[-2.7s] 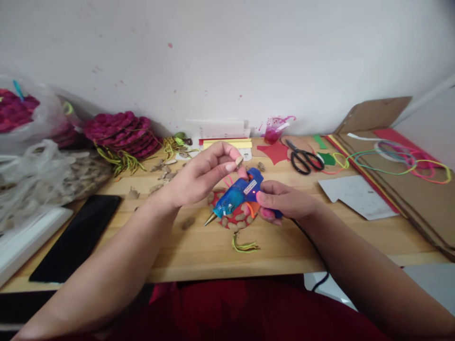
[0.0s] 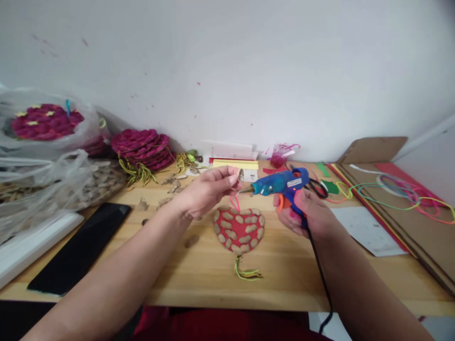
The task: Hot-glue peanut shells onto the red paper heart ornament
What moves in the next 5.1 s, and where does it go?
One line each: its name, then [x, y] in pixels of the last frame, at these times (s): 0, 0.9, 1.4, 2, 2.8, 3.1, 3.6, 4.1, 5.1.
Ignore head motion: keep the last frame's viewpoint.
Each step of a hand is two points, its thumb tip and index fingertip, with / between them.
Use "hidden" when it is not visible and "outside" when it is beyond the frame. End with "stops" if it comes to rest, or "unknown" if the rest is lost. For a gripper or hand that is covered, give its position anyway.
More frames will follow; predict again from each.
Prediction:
blue hot glue gun: [284, 183] [290, 176] [284, 181] [284, 181] [285, 179] [287, 178] [288, 178] [260, 204] [249, 216]
peanut shell half: [240, 175] [240, 173] [238, 175] [237, 175] [238, 171] [238, 170] [237, 170] [238, 174] [250, 196]
left hand: [241, 177]/[240, 178] [239, 176]/[236, 178] [241, 178]/[236, 176] [239, 177]/[235, 174] [239, 174]/[235, 177] [238, 174]/[235, 177] [237, 174]/[235, 177] [238, 177]/[236, 176] [250, 198]/[251, 196]
right hand: [295, 191]/[294, 205] [295, 187]/[298, 204] [284, 193]/[277, 201] [282, 192]/[275, 201] [287, 189]/[288, 207] [288, 189]/[287, 204] [288, 190]/[287, 204] [272, 207]/[277, 221] [262, 218]/[261, 233]

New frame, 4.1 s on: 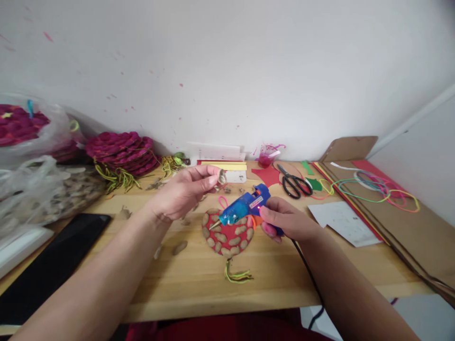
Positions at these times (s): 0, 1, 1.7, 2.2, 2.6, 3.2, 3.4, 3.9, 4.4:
blue hot glue gun: [247, 206] [237, 219] [235, 220] [235, 221] [238, 215] [277, 174] stops
peanut shell half: [223, 177] [236, 198] [233, 196] [233, 198] [232, 196] [230, 184] stops
left hand: [222, 180]/[221, 179] [236, 201]/[237, 198] [238, 204]/[235, 198] [236, 201]/[235, 198] [236, 198]/[235, 196] [231, 185]/[228, 191] stops
right hand: [257, 208]/[264, 222] [248, 220]/[249, 234] [246, 219]/[250, 230] [245, 220]/[246, 231] [248, 217]/[250, 227] [284, 181]/[280, 198] [281, 182]/[279, 199] stops

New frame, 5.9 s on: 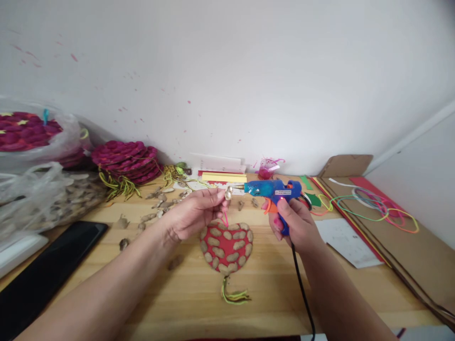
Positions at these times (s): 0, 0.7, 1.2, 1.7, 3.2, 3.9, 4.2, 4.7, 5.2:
blue hot glue gun: [274, 190] [259, 194] [247, 200] stops
peanut shell half: [228, 194] [239, 213] hidden hidden hidden hidden hidden hidden hidden
left hand: [230, 195]/[227, 203] [237, 214]/[233, 217] [223, 241]/[224, 242] [225, 250]/[226, 247] [227, 251]/[229, 250] [217, 237]/[223, 233] [224, 244]/[230, 246] [224, 243]/[231, 250] [223, 241]/[229, 251]
right hand: [279, 199]/[278, 214] [254, 199]/[257, 209] [240, 209]/[244, 216] stops

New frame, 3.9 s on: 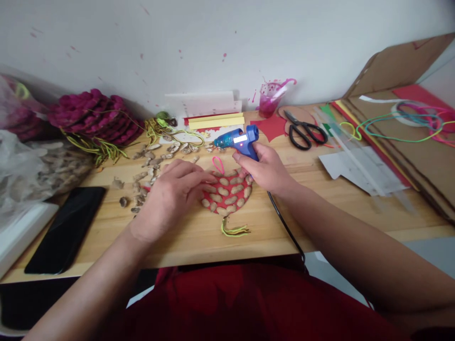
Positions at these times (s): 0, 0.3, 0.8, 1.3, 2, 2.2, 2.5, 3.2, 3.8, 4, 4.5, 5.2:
blue hot glue gun: [240, 140] [239, 139] [239, 139] [240, 139] [240, 139] [240, 140] [241, 139] [240, 140] [243, 137] [244, 138] [244, 136] [247, 134]
left hand: [209, 184]/[217, 180] [219, 190]/[227, 192] [219, 189]/[229, 195] [219, 188]/[226, 196] [202, 198]/[220, 187] [210, 206]/[226, 193] [224, 209]/[231, 195] [231, 212]/[233, 201] [215, 209]/[231, 201] [221, 213]/[232, 202] [224, 216]/[232, 200] [218, 208]/[233, 200]

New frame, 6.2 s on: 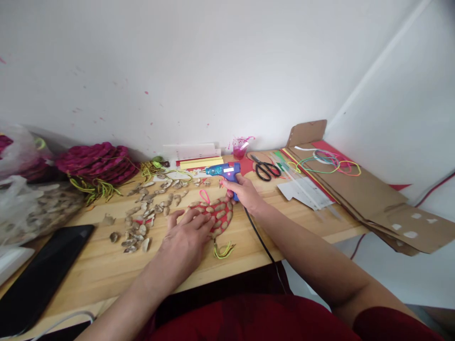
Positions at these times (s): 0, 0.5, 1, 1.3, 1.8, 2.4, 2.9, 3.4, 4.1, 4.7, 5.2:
blue hot glue gun: [227, 171] [228, 171] [241, 162] [253, 179] [257, 189] [267, 196] [269, 200] stops
bunch of clear glue sticks: [306, 187] [306, 187] [306, 187] [306, 187] [306, 187] [306, 187] [302, 176] [305, 177] [300, 180] [304, 178] [305, 178]
left hand: [207, 228]/[216, 223] [207, 229]/[216, 223] [207, 229]/[215, 224] [204, 228]/[214, 220] [281, 233]/[272, 229] [288, 234]/[280, 224] [284, 238]/[278, 237] stops
right hand: [221, 181]/[223, 184] [222, 179]/[222, 182] [236, 167]/[235, 175] [253, 184]/[245, 194] [258, 198]/[249, 207] [306, 197]/[315, 184] [314, 186]/[314, 179] [296, 199]/[294, 190] [285, 204]/[284, 203] [289, 199]/[300, 184] [298, 205]/[305, 188]

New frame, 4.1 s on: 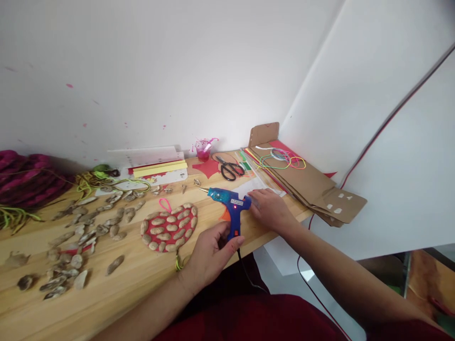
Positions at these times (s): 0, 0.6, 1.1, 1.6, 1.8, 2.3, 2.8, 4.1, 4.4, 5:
blue hot glue gun: [232, 201] [232, 201] [232, 201] [232, 199] [232, 198] [236, 199] [265, 189] stops
left hand: [245, 237]/[241, 239] [246, 237]/[243, 235] [245, 236]/[242, 238] [244, 236]/[241, 233] [243, 235]/[242, 229] [242, 239]/[240, 235] [243, 243]/[247, 229] [127, 248]/[138, 238] [118, 224]/[125, 216] [133, 188]/[128, 203]
right hand: [248, 201]/[248, 200] [252, 195]/[261, 180] [261, 200]/[266, 183] [253, 204]/[255, 199] [243, 222]/[236, 220] [232, 228]/[234, 229] [261, 204]/[267, 215] [175, 222]/[174, 211] [166, 222]/[169, 190] [169, 217]/[176, 204]

